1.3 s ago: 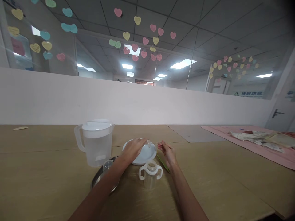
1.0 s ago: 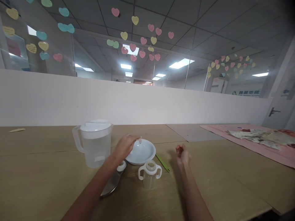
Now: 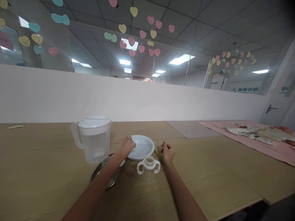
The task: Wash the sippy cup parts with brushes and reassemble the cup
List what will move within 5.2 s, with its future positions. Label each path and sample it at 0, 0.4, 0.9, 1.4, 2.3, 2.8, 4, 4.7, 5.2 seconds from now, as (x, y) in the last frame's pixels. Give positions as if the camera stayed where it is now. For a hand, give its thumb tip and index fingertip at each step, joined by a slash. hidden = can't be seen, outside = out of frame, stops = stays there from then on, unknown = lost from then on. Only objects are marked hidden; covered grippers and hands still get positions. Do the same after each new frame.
clear sippy cup with white handles: (148, 169) (148, 169) (148, 169) (148, 169) (145, 173) (141, 169) (140, 166) (140, 168) (139, 169)
white screw collar ring: (123, 163) (123, 163) (123, 163) (123, 163) (123, 163) (123, 163) (145, 143) (154, 147) (152, 151)
silicone nipple with straw: (138, 142) (136, 146) (144, 129) (152, 147) hidden hidden hidden hidden (156, 148)
thin wire straw brush: (151, 145) (149, 145) (145, 147) (146, 147) (148, 148) (149, 147) hidden hidden hidden
left hand: (132, 148)/(135, 150) (136, 145)/(139, 145) (145, 132)/(147, 130) (153, 149)/(156, 149) (153, 159)/(148, 164) (149, 153)/(143, 156) (142, 143)/(142, 145) (150, 153)/(152, 154) (144, 164)/(143, 151)

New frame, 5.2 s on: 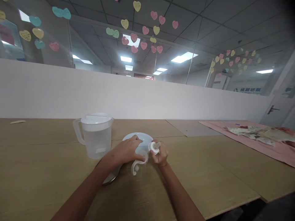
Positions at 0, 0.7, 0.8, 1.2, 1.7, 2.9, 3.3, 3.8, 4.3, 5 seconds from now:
white screw collar ring: (153, 148) (142, 154) stops
silicone nipple with straw: (157, 145) (142, 149) stops
left hand: (145, 160)/(144, 148) (137, 164)/(144, 138) (137, 163)/(143, 136) (147, 155)/(147, 140) (144, 157)/(143, 137) (145, 158)/(146, 141) (141, 157)/(147, 144) (144, 156)/(143, 145) (147, 152)/(137, 151) (143, 158)/(147, 141)
right hand: (151, 151)/(153, 141) (139, 156)/(139, 151) (138, 156)/(140, 153) (139, 157)/(140, 148) (138, 158)/(144, 143) (137, 159)/(144, 153) (136, 158)/(143, 152) (137, 159)/(143, 151) (137, 159)/(144, 147) (137, 159)/(144, 147)

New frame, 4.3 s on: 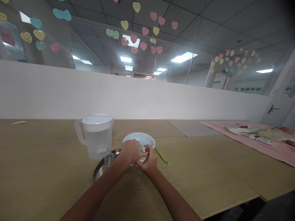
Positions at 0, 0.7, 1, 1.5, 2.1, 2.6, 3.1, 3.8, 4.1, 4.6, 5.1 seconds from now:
clear dome cap: (109, 159) (109, 159) (109, 159) (109, 159) (109, 159) (109, 159) (109, 159) (138, 140) (142, 145) (143, 148) (143, 148)
left hand: (147, 151)/(138, 151) (143, 158)/(147, 141) (140, 157)/(142, 141) (142, 156)/(146, 143) (145, 157)/(147, 142) (143, 158)/(147, 142) (118, 152)/(119, 150) (136, 138)/(138, 134) (141, 144)/(144, 138) (145, 147)/(147, 143) (144, 148)/(146, 144)
right hand: (138, 159)/(144, 147) (137, 158)/(144, 147) (135, 158)/(143, 147) (138, 157)/(144, 144) (137, 159)/(144, 145) (137, 158)/(144, 146) (137, 158)/(143, 146) (136, 157)/(144, 144) (136, 158)/(145, 144) (137, 155)/(142, 151) (138, 153)/(143, 153)

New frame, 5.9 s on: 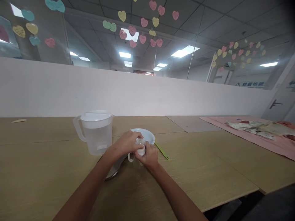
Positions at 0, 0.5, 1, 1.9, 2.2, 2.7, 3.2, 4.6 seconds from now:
left hand: (143, 146)/(144, 140) (145, 146)/(142, 141) (143, 146)/(143, 140) (141, 147)/(143, 140) (141, 147)/(143, 140) (141, 151)/(143, 142) (139, 151)/(138, 148) (136, 149)/(144, 140)
right hand: (136, 150)/(143, 149) (135, 150)/(143, 149) (134, 152)/(143, 150) stops

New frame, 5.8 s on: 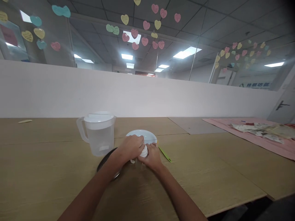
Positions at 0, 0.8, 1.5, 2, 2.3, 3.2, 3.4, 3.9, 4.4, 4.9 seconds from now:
white screw collar ring: (144, 152) (143, 143) (146, 134) (139, 125) (142, 129) (143, 132) (143, 133) (144, 136) (151, 148) (153, 145)
silicone nipple with straw: hidden (143, 150) (144, 146) (163, 137) (153, 145) hidden hidden hidden hidden hidden
left hand: (145, 144)/(141, 147) (144, 135)/(139, 140) (143, 127)/(148, 128) (136, 122)/(139, 120) (139, 124)/(141, 124) (140, 127)/(143, 127) (141, 127)/(144, 128) (141, 129)/(144, 130) (151, 142)/(154, 144) (154, 147)/(152, 145)
right hand: (137, 155)/(144, 152) (135, 157)/(142, 151) (148, 144)/(146, 143) (153, 139)/(152, 140) (152, 143)/(150, 142) (151, 143)/(148, 141) (151, 143)/(147, 141) (155, 141)/(151, 137) (145, 151)/(147, 140) (150, 146)/(151, 140)

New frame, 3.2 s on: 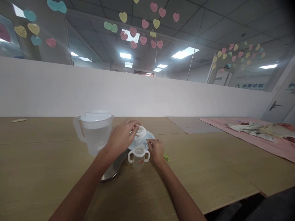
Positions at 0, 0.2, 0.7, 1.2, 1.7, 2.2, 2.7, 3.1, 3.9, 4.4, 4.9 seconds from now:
translucent plastic pitcher: (97, 133) (97, 133) (97, 133) (97, 133) (97, 133) (97, 133) (97, 133) (97, 133) (103, 129) (107, 127) (107, 122)
white screw collar ring: (141, 132) (141, 133) (142, 135) (149, 147) (151, 145) (152, 149) (151, 141) (148, 143) (143, 143) stops
left hand: (138, 126)/(141, 126) (139, 127)/(142, 128) (139, 129)/(142, 130) (149, 142)/(152, 144) (151, 146)/(150, 144) (151, 142)/(150, 144) (130, 144)/(135, 141) (111, 117)/(111, 113) unknown
right hand: (149, 143)/(146, 141) (150, 143)/(145, 141) (154, 141)/(149, 137) (143, 151)/(145, 140) (148, 146)/(149, 139) (145, 148)/(152, 141) (148, 143)/(152, 138) (146, 144)/(149, 140) (152, 141)/(151, 139) stops

